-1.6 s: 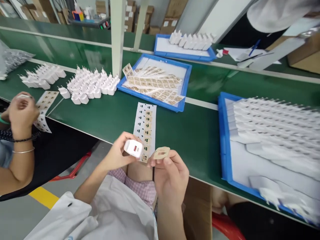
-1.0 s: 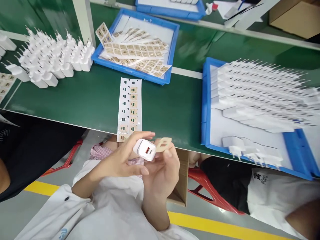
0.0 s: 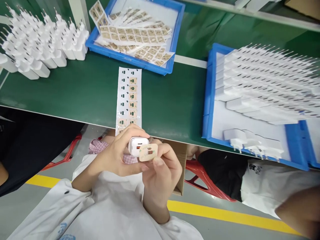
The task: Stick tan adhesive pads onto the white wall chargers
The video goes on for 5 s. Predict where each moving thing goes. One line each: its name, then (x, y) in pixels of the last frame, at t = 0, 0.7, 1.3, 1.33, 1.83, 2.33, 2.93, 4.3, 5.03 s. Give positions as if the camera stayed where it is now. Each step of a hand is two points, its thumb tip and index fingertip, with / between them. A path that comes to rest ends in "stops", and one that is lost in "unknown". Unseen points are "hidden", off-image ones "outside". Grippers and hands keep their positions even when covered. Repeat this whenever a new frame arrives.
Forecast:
tan adhesive pad: (149, 152) (146, 153) (146, 152) (146, 152) (146, 150) (145, 148) (141, 144) hidden hidden
left hand: (149, 170)/(149, 138) (153, 169)/(151, 143) (154, 167)/(153, 141) (154, 167)/(152, 141) (153, 164)/(153, 142) (152, 170)/(153, 141) (139, 137)/(147, 141) unknown
right hand: (157, 153)/(152, 164) (151, 155)/(150, 165) (151, 155)/(150, 164) (151, 155)/(150, 165) (151, 153)/(149, 163) (149, 151)/(150, 161) (133, 148)/(145, 143) unknown

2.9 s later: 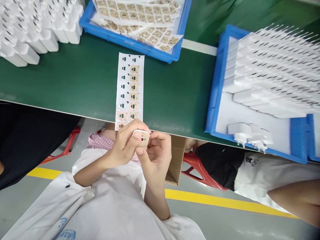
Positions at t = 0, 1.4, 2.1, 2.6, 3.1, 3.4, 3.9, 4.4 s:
white wall charger: (141, 139) hidden hidden hidden (152, 198) (150, 185) (147, 168) (147, 175)
tan adhesive pad: (142, 139) hidden hidden hidden (142, 167) (146, 167) (148, 159) (148, 162)

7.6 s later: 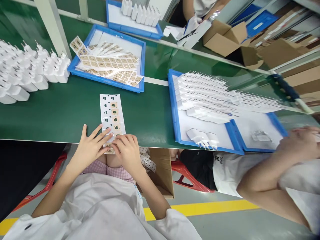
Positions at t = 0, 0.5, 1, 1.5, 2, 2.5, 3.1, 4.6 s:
white wall charger: outside outside outside outside (51, 122) (117, 165) (124, 167) (118, 167)
tan adhesive pad: hidden hidden (120, 131) (125, 129) (129, 130) (140, 162) (133, 167) (124, 162)
left hand: (109, 145)/(114, 135) (113, 133)/(119, 128) (29, 102)/(27, 86) (16, 109)/(21, 94) (63, 125)/(54, 115) (129, 180)/(118, 152) (130, 183)/(137, 156) (127, 170)/(131, 155)
right hand: (113, 142)/(112, 144) (123, 141)/(122, 146) (123, 134)/(124, 138) (127, 132)/(129, 136) (132, 134)/(133, 141) (143, 164)/(142, 175) (141, 169)/(140, 181) (130, 165)/(132, 178)

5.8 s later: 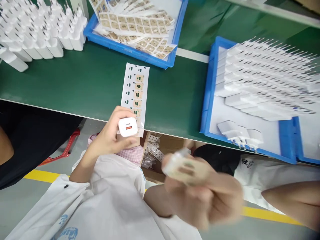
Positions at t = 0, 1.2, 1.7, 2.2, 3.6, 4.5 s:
white wall charger: (128, 127) (117, 131) (115, 131) (128, 136) (139, 144) (125, 102)
tan adhesive pad: (187, 170) (178, 163) hidden hidden hidden hidden
thin white plastic rim: hidden (128, 130) (122, 129) (138, 136) (139, 140) hidden
left hand: (138, 144)/(135, 118) (135, 144)/(131, 119) (126, 145)/(122, 118) (142, 151)/(140, 124) (138, 150)/(148, 139) (122, 92)/(130, 96)
right hand: (191, 188)/(179, 187) (180, 169)/(180, 173) unknown

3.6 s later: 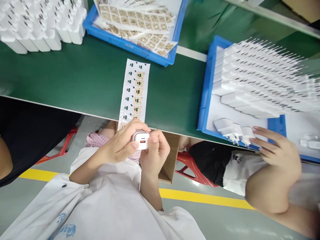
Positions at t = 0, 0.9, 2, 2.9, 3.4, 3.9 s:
white sheet of adhesive pads: (134, 95) (134, 95) (135, 94) (133, 93) (127, 88) (129, 91)
white wall charger: (142, 140) (126, 98) (128, 99) (131, 103) (132, 109) (147, 138)
tan adhesive pad: hidden hidden (132, 124) (145, 128) (161, 131) (156, 140)
left hand: (142, 145)/(151, 134) (124, 88)/(131, 92) (127, 87)/(134, 93) (138, 100)/(136, 101) (141, 118)/(140, 101) (148, 157)/(160, 136)
right hand: (152, 135)/(146, 147) (130, 124)/(127, 122) (126, 123)/(128, 120) (133, 121)/(130, 126) (157, 134)/(157, 141) (159, 144)/(159, 158)

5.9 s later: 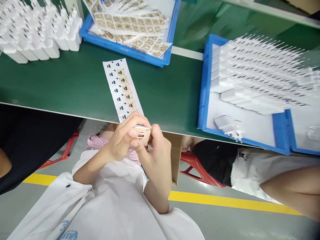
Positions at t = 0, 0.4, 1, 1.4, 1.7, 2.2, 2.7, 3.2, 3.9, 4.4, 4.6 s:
white wall charger: (142, 135) (138, 135) (144, 140) (145, 142) (148, 143) (150, 143) (154, 150) (165, 142) (267, 126) (265, 127) (259, 82)
tan adhesive pad: (142, 135) (138, 135) (145, 140) (146, 142) (149, 143) (151, 143) (162, 141) hidden hidden hidden hidden
left hand: (135, 132)/(148, 131) (116, 136)/(145, 131) (144, 133)/(150, 138) (147, 135)/(152, 142) (150, 136)/(153, 142) (147, 129)/(154, 143) (156, 138)/(156, 150) (173, 155)/(173, 137) (207, 138)/(207, 137) (196, 131)/(199, 133) (190, 132)/(194, 135)
right hand: (129, 135)/(148, 145) (146, 134)/(146, 144) (145, 143)/(149, 151) (141, 149)/(151, 153) (146, 149)/(151, 154) (153, 150)/(147, 153) (174, 135)/(168, 145) (152, 148)/(153, 144) (276, 125)/(272, 126) (278, 120)/(264, 117) (260, 90)/(261, 75)

